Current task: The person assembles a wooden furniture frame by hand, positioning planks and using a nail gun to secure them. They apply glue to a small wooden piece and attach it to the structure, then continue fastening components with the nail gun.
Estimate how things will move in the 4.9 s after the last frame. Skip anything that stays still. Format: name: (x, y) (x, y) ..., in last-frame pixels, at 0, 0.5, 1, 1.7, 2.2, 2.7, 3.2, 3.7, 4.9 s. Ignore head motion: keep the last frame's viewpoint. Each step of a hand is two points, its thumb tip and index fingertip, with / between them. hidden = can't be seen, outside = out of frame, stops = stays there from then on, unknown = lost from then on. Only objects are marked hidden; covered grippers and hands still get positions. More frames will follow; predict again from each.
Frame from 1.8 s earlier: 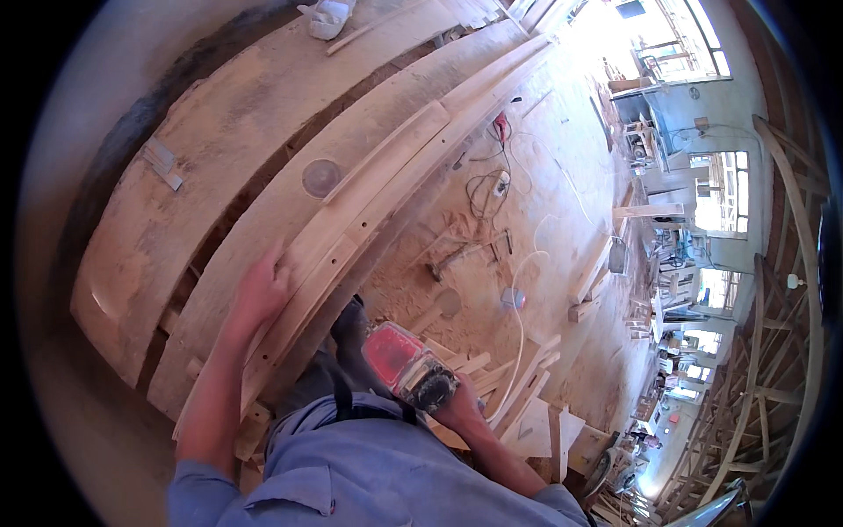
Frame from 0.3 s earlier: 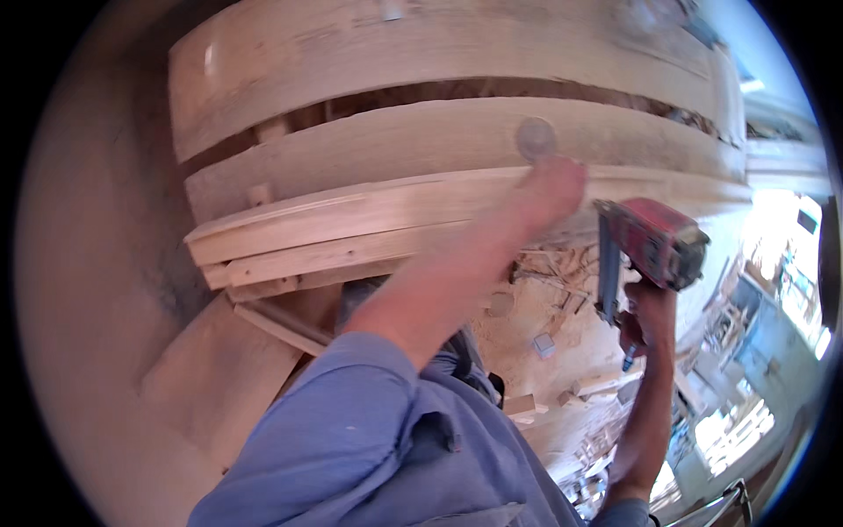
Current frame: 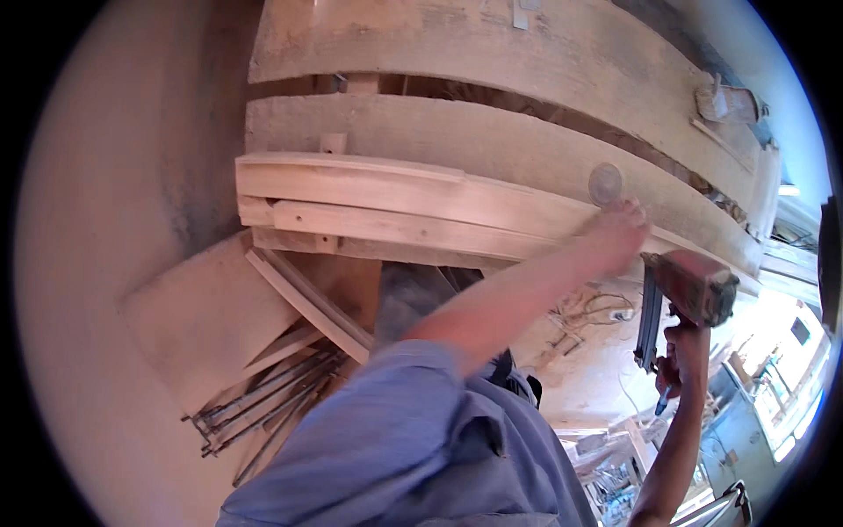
red pneumatic nail gun: (685, 292) (683, 278) (684, 276) (681, 276) (663, 301) (555, 318) (552, 321) (574, 339) (584, 330)
long wooden plank with thin edge strips: (481, 202) (479, 198) (468, 204) (483, 198) (486, 197) (488, 199) (493, 201) (481, 197) (421, 205)
left hand: (630, 242)/(638, 223) (308, 233)/(311, 172) (287, 224)/(289, 160) (315, 237)/(330, 153) (338, 229)/(348, 155) (336, 226)/(349, 160) (336, 230)/(343, 164) (345, 229)/(351, 166) (397, 198)/(402, 179)
right hand: (670, 335)/(672, 313) (675, 319)/(678, 301) (680, 322)/(679, 300) (672, 318)/(674, 293) (642, 335)/(652, 312) (528, 341)/(543, 322) (532, 344)/(539, 327) (543, 365)/(552, 354) (551, 379)/(565, 371)

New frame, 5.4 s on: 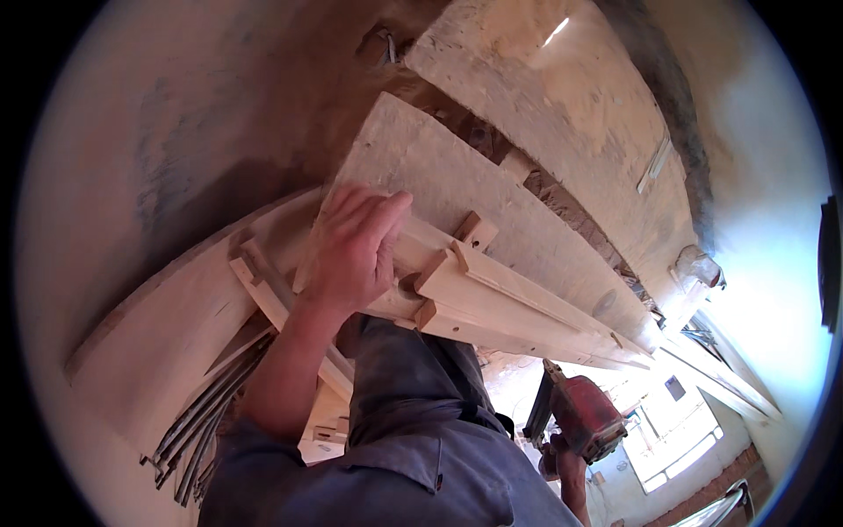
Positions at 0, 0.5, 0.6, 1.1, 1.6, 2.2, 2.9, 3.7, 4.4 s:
red pneumatic nail gun: (580, 414) (587, 410) (585, 407) (625, 342) (598, 288) (636, 307) (582, 397) (579, 386) (587, 395)
long wooden plank with thin edge strips: (553, 314) (553, 314) (553, 314) (571, 342) (565, 332) (581, 342) (590, 333) (576, 331) (576, 329)
left hand: (394, 219)/(405, 201) (389, 219)/(401, 197) (386, 211)/(397, 188) (432, 326)/(480, 260) (413, 311)/(468, 272) (428, 307)/(458, 244) (517, 283)/(527, 279) (544, 302)/(540, 296) (550, 310)/(545, 306)
right hand: (552, 439)/(557, 433) (563, 443)/(568, 431) (562, 436)/(573, 419) (613, 369)/(622, 356) (612, 323)/(602, 313) (628, 343)/(625, 333) (567, 407)/(577, 401) (555, 411)/(571, 394) (561, 423)/(570, 413)

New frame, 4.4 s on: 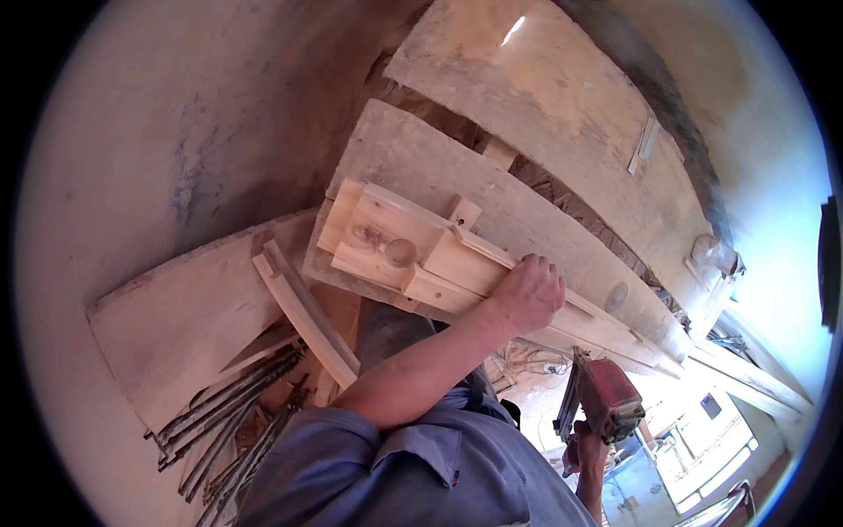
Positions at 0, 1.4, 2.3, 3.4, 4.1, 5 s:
red pneumatic nail gun: (603, 398) (506, 396) (506, 382) (507, 382) (513, 416) (580, 425)
long wooden plank with thin edge strips: (580, 319) (594, 334) (595, 331) (592, 335) (598, 323) (622, 315)
left hand: (547, 295)/(542, 291) (436, 295)/(510, 244) (445, 291)/(504, 247) (433, 250)/(470, 225) (521, 266)/(514, 248) (541, 293)/(516, 290)
right hand: (576, 428)/(586, 418) (500, 428)/(518, 405) (499, 421)/(514, 404) (503, 419)/(512, 403) (513, 439)/(515, 429) (573, 438)/(573, 435)

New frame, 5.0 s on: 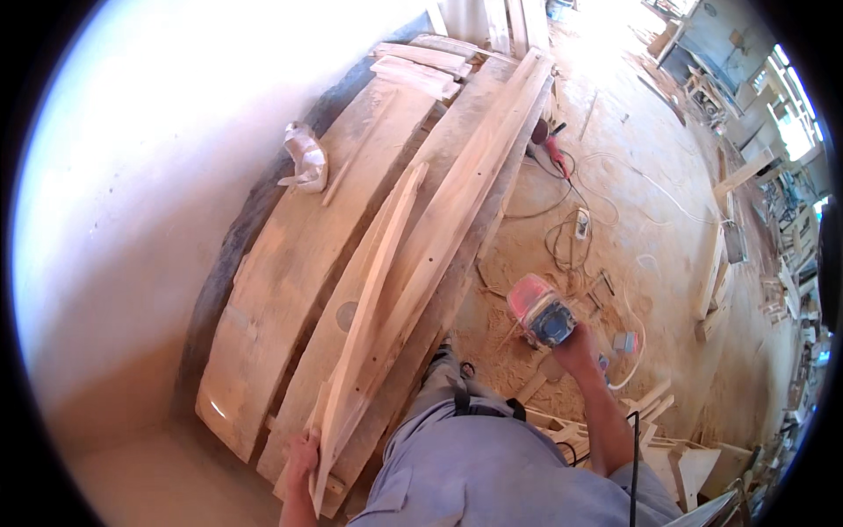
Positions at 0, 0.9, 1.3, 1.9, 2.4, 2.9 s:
red pneumatic nail gun: (541, 312) (431, 182) (464, 188) (464, 188) hidden hidden
long wooden plank with thin edge strips: (369, 306) (331, 196) (482, 131) (683, 318) (659, 374) (692, 355)
left hand: (314, 430)/(317, 442) (298, 307)/(313, 326) (387, 239)/(393, 260) (654, 319)/(654, 302) unknown
right hand: (547, 337)/(554, 326) (412, 210)/(413, 200) (434, 228)/(456, 193) (670, 309)/(667, 305) (674, 371)/(669, 366) (704, 364)/(698, 356)

